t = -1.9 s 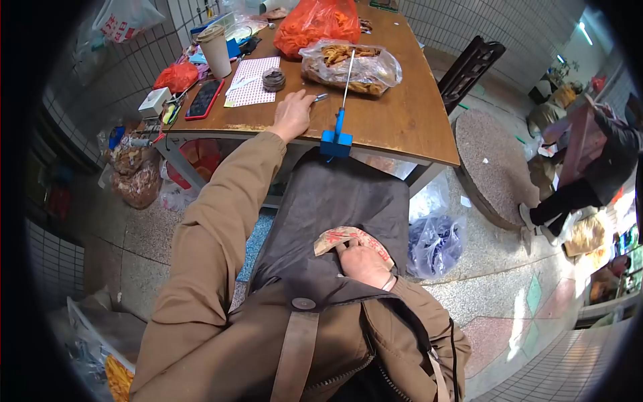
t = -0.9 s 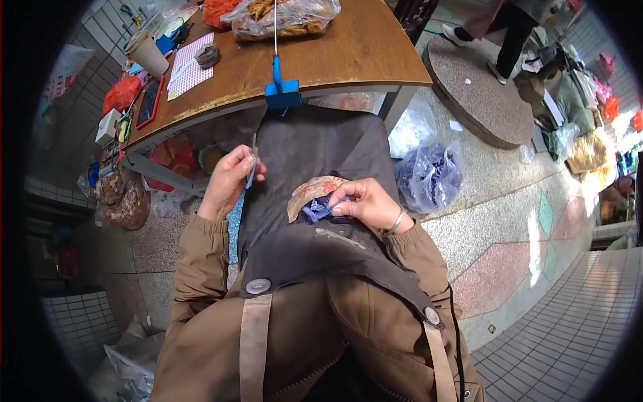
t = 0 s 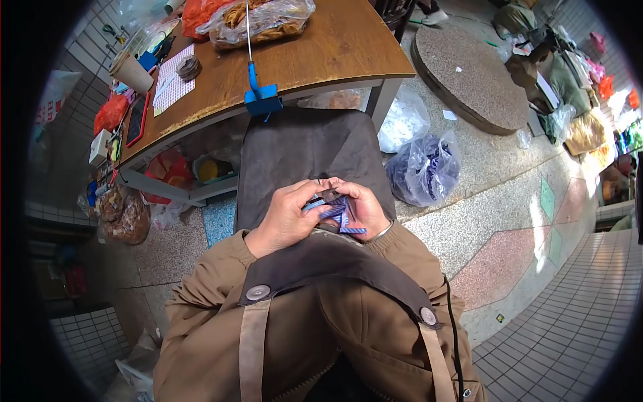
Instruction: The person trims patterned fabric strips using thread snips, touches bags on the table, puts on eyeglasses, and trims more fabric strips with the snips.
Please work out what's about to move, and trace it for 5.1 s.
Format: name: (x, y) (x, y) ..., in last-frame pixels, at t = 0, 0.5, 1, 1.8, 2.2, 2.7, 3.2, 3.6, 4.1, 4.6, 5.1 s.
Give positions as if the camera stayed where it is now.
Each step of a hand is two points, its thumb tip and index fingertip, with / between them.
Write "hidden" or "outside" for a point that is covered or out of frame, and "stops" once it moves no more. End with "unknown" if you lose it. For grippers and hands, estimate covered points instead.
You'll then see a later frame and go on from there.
light blue thread snips: (320, 201) (291, 182) (270, 183) (279, 184) (285, 192) (293, 182) (312, 186) (309, 184) (301, 192) (298, 179) (317, 187)
bunch of blue striped fabric strips: (340, 212) (342, 224) (309, 204) (314, 208) (319, 209) (321, 201) (333, 202) (331, 202) (318, 214) (333, 206) (341, 205)
left hand: (325, 212)/(329, 195) (308, 194)/(310, 187) (281, 185)/(283, 192) (295, 190)/(299, 203) (299, 197)/(302, 209) (301, 190)/(303, 183) (312, 193)/(312, 179) (312, 193)/(312, 184) (314, 197)/(309, 200) (311, 183)/(311, 183) (320, 193)/(316, 185)
right hand: (335, 186)/(326, 183) (334, 201)/(327, 198) (300, 207)/(298, 200) (302, 213)/(303, 196) (304, 211)/(306, 199) (329, 193)/(324, 194) (338, 189)/(329, 191) (335, 192)/(328, 192) (322, 206)/(320, 209) (336, 195)/(333, 197) (346, 192)/(337, 194)

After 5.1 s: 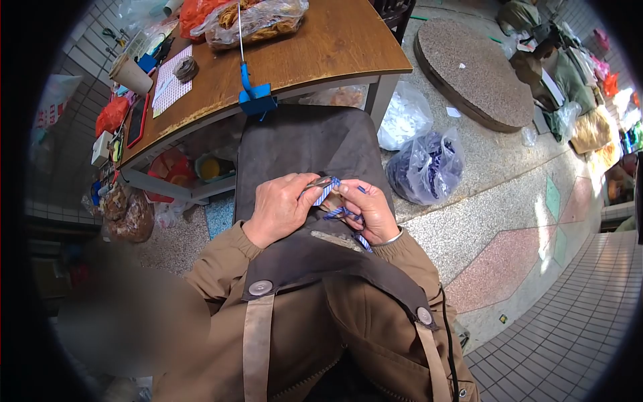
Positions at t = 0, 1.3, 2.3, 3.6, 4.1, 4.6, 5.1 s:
light blue thread snips: (316, 183) (210, 199) (163, 110) (215, 34) (215, 26) (182, 36) (185, 99)
bunch of blue striped fabric strips: (340, 200) (311, 237) (287, 194) (304, 165) (298, 158) (289, 160) (286, 171)
clear plastic bag of orange-brown pieces: (252, 22) (252, 22) (252, 22) (235, 39) (243, 34) (238, 27) (231, 31)
left hand: (319, 188)/(316, 180) (209, 198)/(218, 201) (169, 98)/(179, 97) (219, 30)/(222, 27) (212, 25)/(219, 26) (180, 34)/(188, 27) (179, 102)/(179, 93)
right hand: (345, 187)/(336, 189) (313, 204)/(313, 223) (286, 170)/(290, 182) (302, 149)/(300, 158) (298, 141)/(294, 153) (288, 140)/(285, 155) (286, 148)/(287, 164)

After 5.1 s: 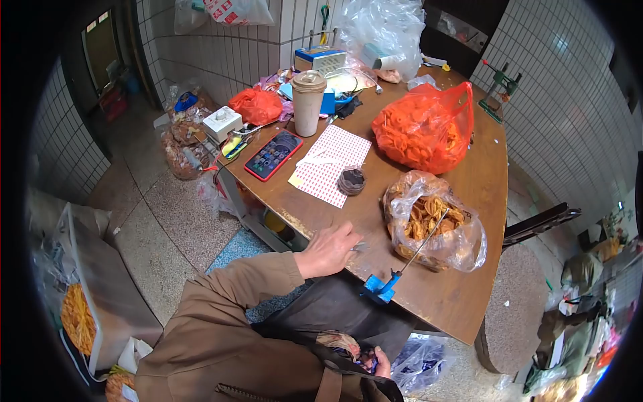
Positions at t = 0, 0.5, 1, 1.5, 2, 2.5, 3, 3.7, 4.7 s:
bunch of blue striped fabric strips: (369, 360) (362, 365) (353, 365) (390, 353) (431, 331) (414, 345) (409, 337) (363, 372) (354, 392)
filled red plastic bag: (424, 129) (424, 129) (424, 129) (424, 129) (431, 123) (479, 113) (465, 143) (480, 227) (480, 227)
left hand: (352, 248)/(359, 239) (358, 251)/(364, 240) (352, 252)/(358, 243) (398, 155)/(401, 127) (456, 101)/(455, 89) (503, 63)/(498, 64) (490, 108)/(483, 104) (242, 353)/(249, 357) (304, 383)/(310, 380)
right hand: (380, 347)/(373, 357) (373, 352)/(365, 362) (368, 355)/(362, 366) (412, 333)/(406, 343) (454, 299)/(452, 306) (439, 317)/(437, 325) (429, 312)/(427, 321) (381, 358)/(376, 367) (378, 390)/(369, 399)

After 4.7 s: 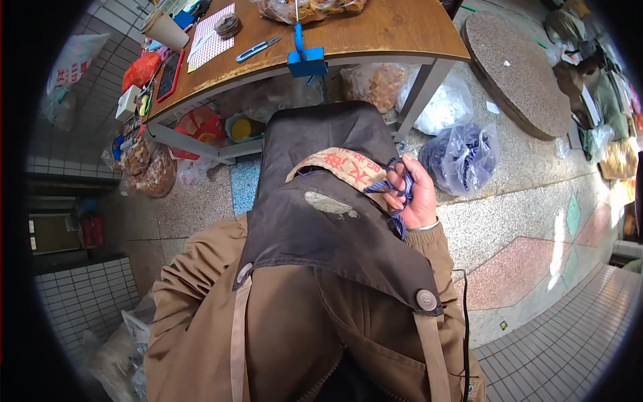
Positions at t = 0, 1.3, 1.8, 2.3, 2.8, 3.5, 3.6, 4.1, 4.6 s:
bunch of blue striped fabric strips: (395, 188) (400, 197) (386, 16) stops
left hand: (306, 196)/(314, 191) (358, 163)/(367, 157) (355, 167)/(362, 167) (354, 167)/(359, 165) (354, 177)/(360, 177) (358, 194)/(365, 196) (361, 197)/(368, 199) (351, 196)/(359, 197) (338, 188)/(346, 188)
right hand: (408, 156)/(409, 176) (406, 167)/(404, 181) outside/(395, 9) outside (424, 237)/(418, 237) (452, 279)/(439, 276) (453, 281)/(439, 277) (452, 300)/(435, 290) (468, 298)/(456, 287)

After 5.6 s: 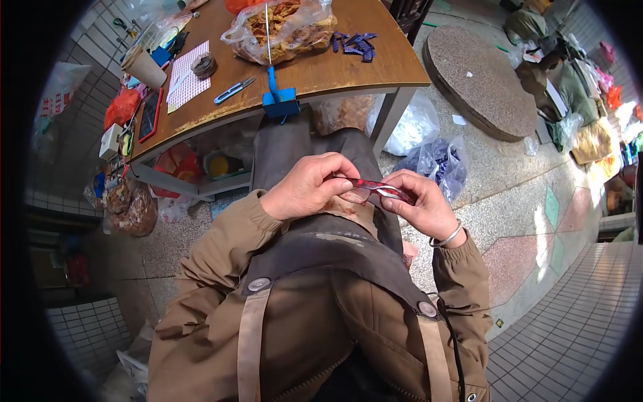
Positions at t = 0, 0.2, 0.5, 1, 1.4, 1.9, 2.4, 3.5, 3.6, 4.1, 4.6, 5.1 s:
light blue thread snips: (234, 90) (234, 90) (234, 90) (234, 90) (234, 90) (234, 90) (234, 90) (240, 86) (240, 85) (232, 85) (291, 158) (302, 167)
bunch of blue striped fabric strips: (355, 45) (355, 45) (355, 45) (355, 45) (355, 45) (355, 45) (355, 45) (355, 45) (342, 36) (342, 38) (341, 162) (335, 180)
red-framed eyeglasses: (374, 190) (362, 185) (397, 217) (404, 318) hidden hidden hidden hidden hidden hidden hidden hidden
left hand: (344, 185)/(351, 179) (328, 177)/(331, 178) (317, 199)/(316, 217) (245, 332)/(242, 338) (252, 296)/(253, 301) (242, 223)/(241, 202) (292, 167)/(296, 153) (235, 97)/(233, 83) (236, 93)/(234, 81) (232, 92)/(228, 89) (301, 164)/(301, 157) (320, 180)/(318, 177)
right hand: (390, 203)/(387, 195) (397, 198)/(395, 195) (454, 239)/(455, 243) (490, 349)/(533, 354) (558, 347)/(586, 343) (431, 316)/(423, 316) (415, 268)/(418, 267) (347, 39)/(360, 26) (340, 39)/(351, 28) (340, 45)/(344, 44) (332, 170)/(334, 162) (330, 183)/(329, 173)

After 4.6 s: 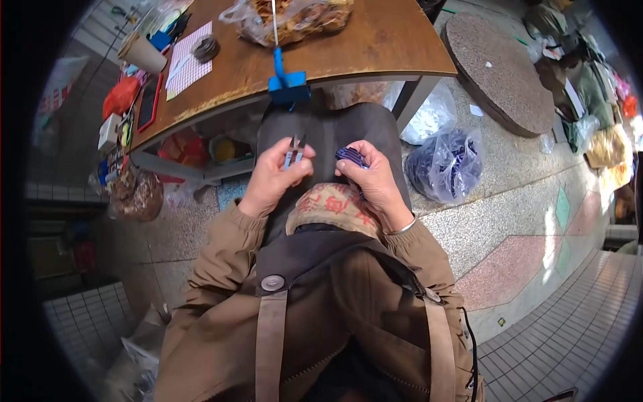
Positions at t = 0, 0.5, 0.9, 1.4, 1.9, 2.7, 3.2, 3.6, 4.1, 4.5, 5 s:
light blue thread snips: (294, 153) (306, 164) (316, 175) (326, 169) (333, 174) (345, 178) (347, 176) (346, 175) (345, 174) (343, 174) (348, 176)
bunch of blue striped fabric strips: (351, 158) (344, 179) (355, 191) (360, 186) (382, 185) (378, 185) (376, 179) (376, 177) (377, 177) (379, 179) (380, 185)
left hand: (306, 160)/(306, 152) (327, 179)/(325, 175) (333, 189)/(327, 185) (337, 178)/(332, 181) (335, 180)/(338, 168) (344, 187)/(347, 175) stops
right hand: (340, 167)/(343, 158) (338, 183)/(337, 171) (354, 183)/(351, 176) (356, 189)/(353, 188) (381, 167)/(372, 169) (374, 167)/(367, 170) (372, 168)/(367, 172) (372, 167)/(367, 170) (372, 167)/(368, 169) (375, 165)/(370, 166) (377, 165)/(370, 167)

